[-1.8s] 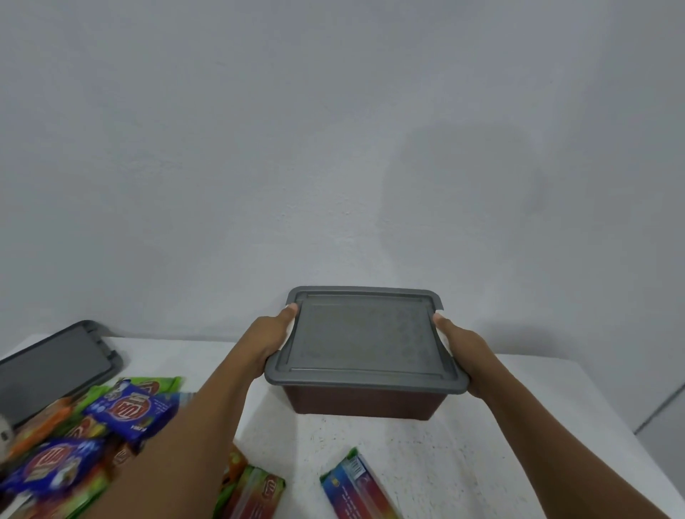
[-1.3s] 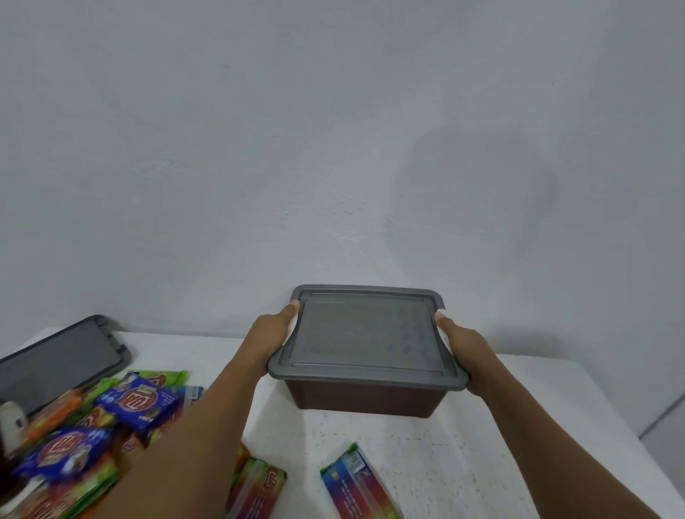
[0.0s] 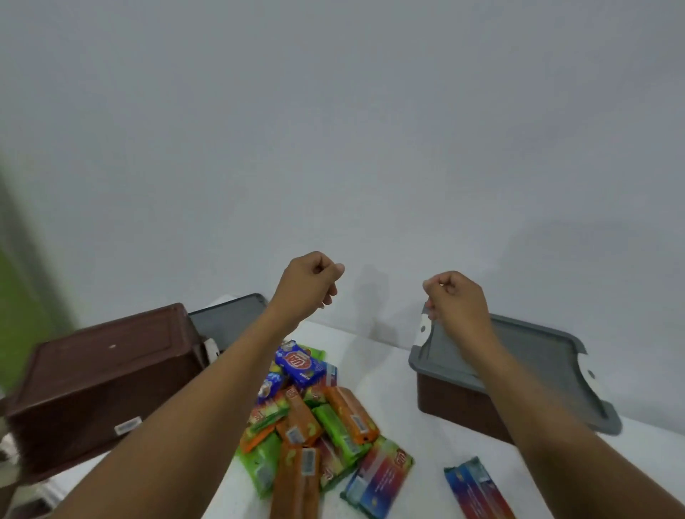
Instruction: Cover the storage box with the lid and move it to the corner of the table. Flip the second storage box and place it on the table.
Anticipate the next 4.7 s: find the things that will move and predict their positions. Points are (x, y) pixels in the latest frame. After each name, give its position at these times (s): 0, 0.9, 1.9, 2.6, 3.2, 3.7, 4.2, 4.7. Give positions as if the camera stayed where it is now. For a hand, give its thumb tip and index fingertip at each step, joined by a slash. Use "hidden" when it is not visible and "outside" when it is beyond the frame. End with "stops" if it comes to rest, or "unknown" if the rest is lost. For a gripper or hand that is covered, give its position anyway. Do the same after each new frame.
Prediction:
brown storage box without lid: (107, 385) (107, 385) (114, 322) (295, 297) (553, 457) outside outside outside
left hand: (338, 267)/(331, 281) (27, 325)/(33, 316) (53, 310)/(57, 312) (233, 300)/(226, 257) (386, 432)/(416, 392) (405, 492)/(418, 512) outside outside
right hand: (429, 283)/(427, 290) (159, 309)/(158, 303) (169, 282)/(177, 281) (355, 304)/(379, 280) outside outside outside outside

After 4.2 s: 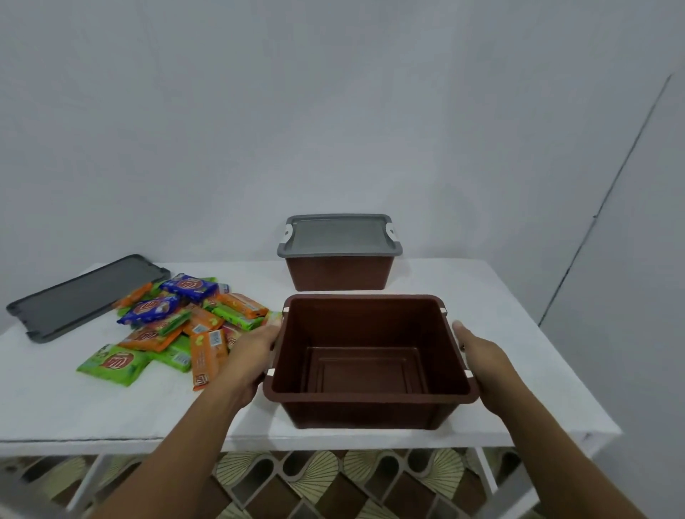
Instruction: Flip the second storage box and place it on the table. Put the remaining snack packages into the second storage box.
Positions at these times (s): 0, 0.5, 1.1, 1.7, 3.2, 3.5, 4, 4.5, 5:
rainbow snack package: (272, 320) (272, 320) (272, 320) (283, 318) (328, 269) (349, 306) (348, 357) stops
rainbow snack package: hidden hidden hidden (334, 306) (374, 265) (394, 309) (377, 354) stops
left hand: (281, 316)/(298, 331) (277, 318)/(292, 332) (265, 311)/(268, 314) (277, 323)/(273, 316) (340, 287)/(334, 245) (359, 324)/(358, 284) (341, 374)/(348, 342) (336, 362)/(348, 342) (340, 361)/(353, 347)
right hand: (457, 320)/(445, 343) (452, 325)/(437, 348) (353, 272)/(356, 274) (330, 309)/(341, 304) (365, 285)/(365, 248) (394, 334)/(380, 291) (386, 373)/(368, 335) (387, 374)/(375, 344) (385, 370)/(378, 345)

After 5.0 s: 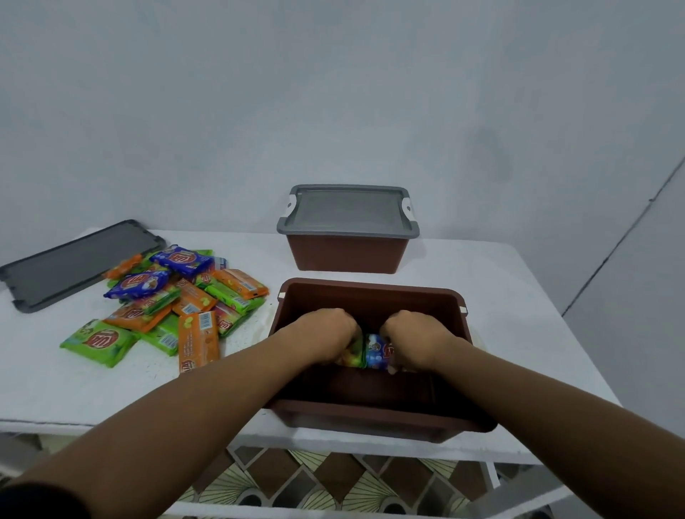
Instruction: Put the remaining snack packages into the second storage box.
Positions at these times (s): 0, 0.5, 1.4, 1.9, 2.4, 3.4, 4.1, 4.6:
rainbow snack package: (349, 352) (335, 348) stops
blue snack package: (139, 284) (139, 284) (139, 284) (147, 284) (141, 283) (285, 318) (339, 386) (339, 391)
orange snack package: (198, 340) (198, 340) (198, 340) (199, 347) (205, 324) (361, 318) (384, 386) (389, 394)
left hand: (339, 356)/(355, 340) (299, 282)/(303, 278) (105, 282)/(115, 285) (120, 300)/(146, 269) (119, 306)/(147, 272) (280, 346)/(301, 303) (325, 391)/(344, 372) (320, 383)/(342, 376)
right hand: (390, 370)/(384, 339) (310, 279)/(315, 280) (166, 307)/(181, 302) (159, 354)/(197, 322) (189, 309)/(193, 307) (358, 348)/(339, 305) (391, 401)/(382, 382) (391, 393)/(374, 388)

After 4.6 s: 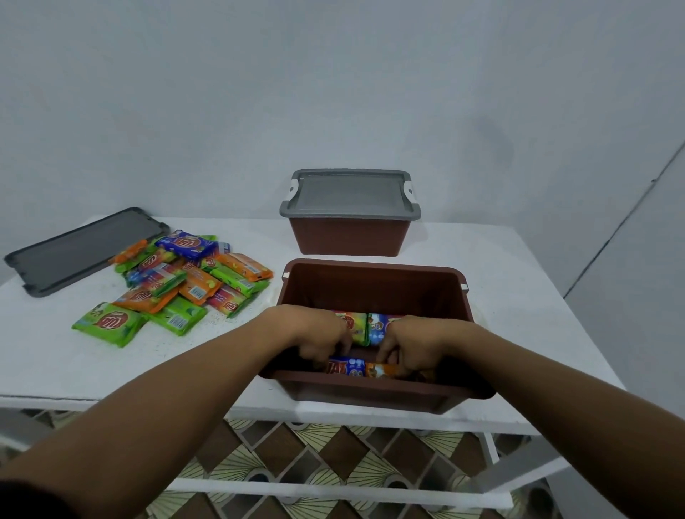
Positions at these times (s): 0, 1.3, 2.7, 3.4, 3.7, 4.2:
green snack package: (109, 322) hidden (116, 323) (101, 299) (130, 264) (290, 259)
rainbow snack package: (146, 271) hidden (144, 276) (146, 268) (180, 253) (347, 255)
left hand: (324, 359)/(345, 353) (222, 253)/(220, 254) (100, 343)/(115, 310) (91, 313)/(105, 279) (124, 282)/(134, 249) (287, 281)/(291, 249)
right hand: (393, 367)/(376, 364) (239, 249)/(238, 249) (139, 293)/(154, 268) (123, 293)/(144, 259) (164, 277)/(166, 241) (340, 284)/(336, 242)

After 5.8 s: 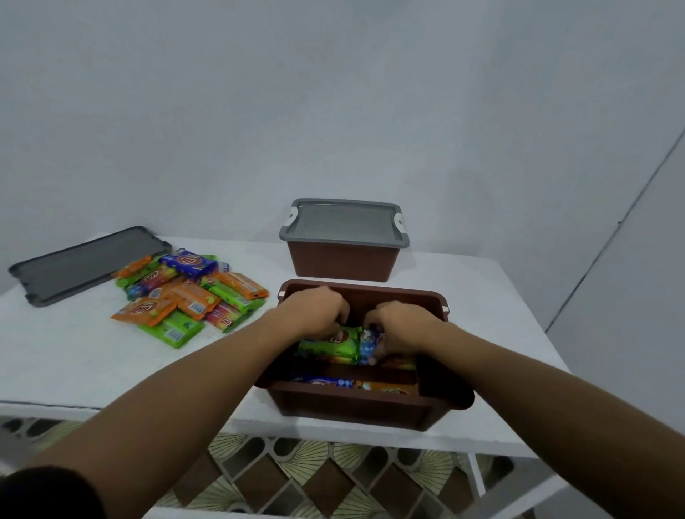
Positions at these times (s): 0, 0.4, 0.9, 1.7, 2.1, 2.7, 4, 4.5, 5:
orange snack package: (144, 310) (144, 310) (144, 310) (142, 308) (153, 309) (161, 265) (323, 370) (329, 381) (330, 381)
orange snack package: (192, 299) (192, 299) (192, 299) (184, 301) (180, 293) (200, 255) (383, 373) (388, 385) (388, 386)
left hand: (340, 332)/(343, 323) (303, 276)/(308, 277) (213, 254)/(216, 257) (123, 299)/(142, 300) (132, 325)/(139, 308) (150, 281)/(151, 262) (319, 376)/(324, 364) (329, 378)/(337, 369) (319, 377)/(339, 373)
right hand: (369, 359)/(364, 328) (320, 278)/(316, 277) (225, 258)/(225, 258) (183, 290)/(186, 293) (177, 310)/(183, 290) (186, 261)/(204, 257) (374, 388)/(370, 362) (378, 385)/(369, 382) (386, 383)/(371, 380)

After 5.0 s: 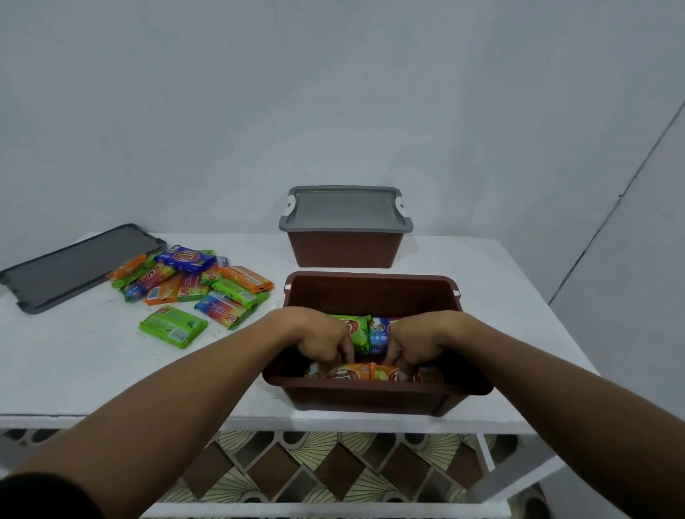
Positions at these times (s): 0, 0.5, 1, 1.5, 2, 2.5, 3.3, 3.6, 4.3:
green snack package: (173, 325) (173, 325) (173, 325) (173, 325) (175, 332) (159, 320) (259, 249) (332, 277) (354, 332)
rainbow snack package: (222, 309) (222, 309) (222, 309) (222, 309) (207, 306) (220, 301) (300, 244) (372, 270) (384, 333)
left hand: (332, 369)/(352, 364) (335, 288)/(339, 290) (246, 271)/(243, 270) (150, 308)/(169, 308) (167, 350)/(183, 309) (160, 299)/(162, 309) (268, 270)/(267, 225) (335, 297)/(343, 249) (352, 346)/(360, 307)
right hand: (400, 372)/(384, 369) (353, 285)/(348, 289) (251, 271)/(254, 269) (214, 292)/(220, 293) (210, 326)/(213, 308) (214, 297)/(210, 288) (294, 269)/(296, 240) (369, 294)/(360, 252) (389, 352)/(378, 314)

